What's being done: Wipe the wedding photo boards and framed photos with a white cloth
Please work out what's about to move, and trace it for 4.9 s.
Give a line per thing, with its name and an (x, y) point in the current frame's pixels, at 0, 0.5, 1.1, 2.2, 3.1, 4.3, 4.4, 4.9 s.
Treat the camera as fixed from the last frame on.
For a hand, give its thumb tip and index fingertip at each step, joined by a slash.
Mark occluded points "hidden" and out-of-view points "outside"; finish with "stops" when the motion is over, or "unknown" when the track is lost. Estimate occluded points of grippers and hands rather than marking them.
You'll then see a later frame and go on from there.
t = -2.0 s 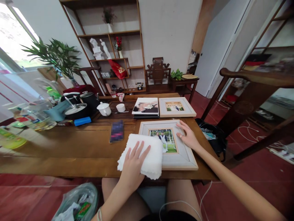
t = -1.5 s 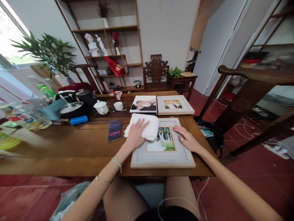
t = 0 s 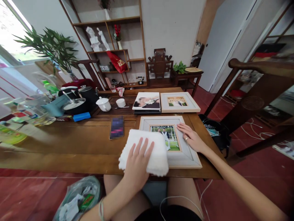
white folded cloth: (144, 152) (147, 135) (152, 146) (162, 140) (171, 120) (141, 129) (142, 122) (140, 159)
left hand: (143, 166)/(154, 143) (147, 146)/(153, 128) (150, 159)/(160, 139) (161, 152)/(169, 136) (168, 126)/(181, 118) (140, 140)/(151, 123) (142, 131)/(151, 117) (138, 176)/(153, 150)

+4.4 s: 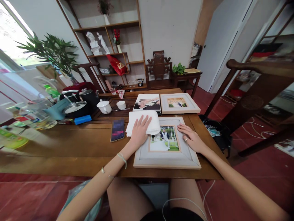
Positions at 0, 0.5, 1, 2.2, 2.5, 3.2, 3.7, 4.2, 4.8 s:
white folded cloth: (143, 123) (142, 161) (146, 129) (148, 135) (150, 123) (151, 143) (156, 124) (158, 169) (162, 123)
left hand: (143, 133)/(151, 118) (140, 178)/(154, 152) (145, 140)/(154, 123) (146, 147)/(155, 127) (150, 132)/(157, 119) (150, 160)/(161, 141) (156, 134)/(163, 120) (159, 186)/(171, 158) (162, 132)/(170, 118)

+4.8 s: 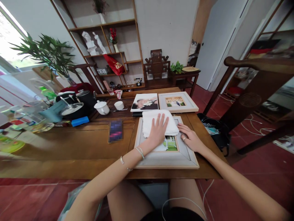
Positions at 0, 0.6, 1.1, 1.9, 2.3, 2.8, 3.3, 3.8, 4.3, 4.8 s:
white folded cloth: (159, 123) (175, 166) (164, 120) (130, 125) (134, 122) (135, 143) (138, 135) (140, 130) (139, 159) (145, 123)
left hand: (160, 132)/(168, 118) (181, 172)/(186, 156) (161, 126)/(172, 116) (127, 133)/(143, 122) (132, 132)/(143, 118) (135, 155)/(149, 137) (137, 145)/(146, 128) (140, 140)/(151, 127) (137, 174)/(153, 152) (145, 132)/(154, 119)

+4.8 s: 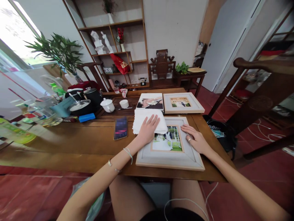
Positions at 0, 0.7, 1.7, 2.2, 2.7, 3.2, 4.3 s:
white folded cloth: (150, 122) (144, 146) (149, 161) (150, 120) (149, 160) (152, 127) (160, 125)
left hand: (150, 130)/(160, 118) (140, 161)/(158, 143) (148, 176)/(164, 155) (150, 129)/(159, 116) (150, 174)/(166, 154) (151, 136)/(161, 122) (161, 133)/(169, 122)

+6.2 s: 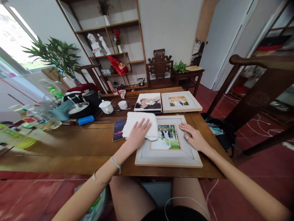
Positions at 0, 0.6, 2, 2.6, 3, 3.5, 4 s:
white folded cloth: (141, 126) (145, 136) (144, 120) (143, 165) (142, 126) (141, 139) (142, 139)
left hand: (140, 134)/(152, 124) (144, 149)/(156, 133) (144, 129)/(153, 115) (140, 185)/(159, 157) (143, 136)/(150, 120) (142, 152)/(154, 135) (143, 151)/(153, 133)

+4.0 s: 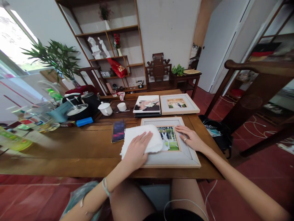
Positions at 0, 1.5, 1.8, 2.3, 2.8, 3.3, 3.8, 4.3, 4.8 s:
white folded cloth: (142, 141) (143, 123) (140, 143) (142, 140) (143, 131) (143, 158) (148, 125) (151, 157) (152, 123)
left hand: (142, 152)/(152, 135) (142, 131)/(152, 120) (137, 157)/(153, 142) (141, 151)/(152, 135) (143, 141)/(154, 129) (139, 176)/(156, 152) (149, 133)/(158, 120) (152, 171)/(167, 153) (153, 132)/(162, 119)

